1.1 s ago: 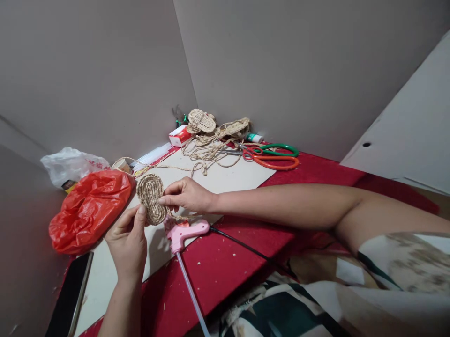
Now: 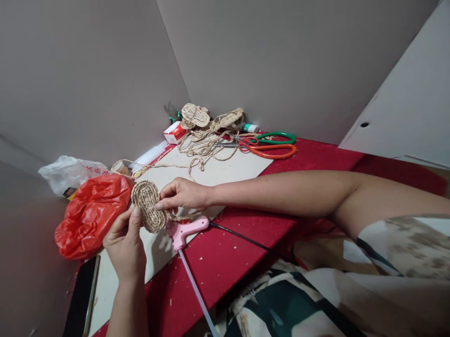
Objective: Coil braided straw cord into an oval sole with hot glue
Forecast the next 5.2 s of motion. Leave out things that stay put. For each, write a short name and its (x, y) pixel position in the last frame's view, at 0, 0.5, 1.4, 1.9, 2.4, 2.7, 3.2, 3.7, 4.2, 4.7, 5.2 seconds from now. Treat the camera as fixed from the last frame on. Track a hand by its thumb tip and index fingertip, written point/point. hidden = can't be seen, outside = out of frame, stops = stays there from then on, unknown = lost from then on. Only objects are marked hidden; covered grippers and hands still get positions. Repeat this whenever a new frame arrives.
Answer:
oval coiled straw sole with trailing cord: (148, 206) (148, 202) (140, 211) (134, 214) (135, 215) (136, 215) (122, 220) (124, 221) (129, 222) (136, 220) (125, 221)
left hand: (138, 211)/(137, 209) (141, 209)/(141, 208) (141, 207)/(135, 204) (135, 208)/(129, 204) (134, 207)/(132, 204) (136, 208)/(132, 207) (129, 212)/(118, 212) (129, 214)/(119, 215) (136, 216)/(125, 214) (142, 213)/(129, 212) (132, 215)/(119, 215)
right hand: (154, 211)/(167, 212) (156, 205)/(173, 206) (160, 239)/(160, 214) (158, 212)/(158, 218) (163, 212)/(162, 212) (165, 219)/(163, 215) (160, 218)/(148, 217) (149, 225)/(151, 222) (149, 226)/(155, 225) (150, 220)/(156, 223) (152, 228)/(157, 228)

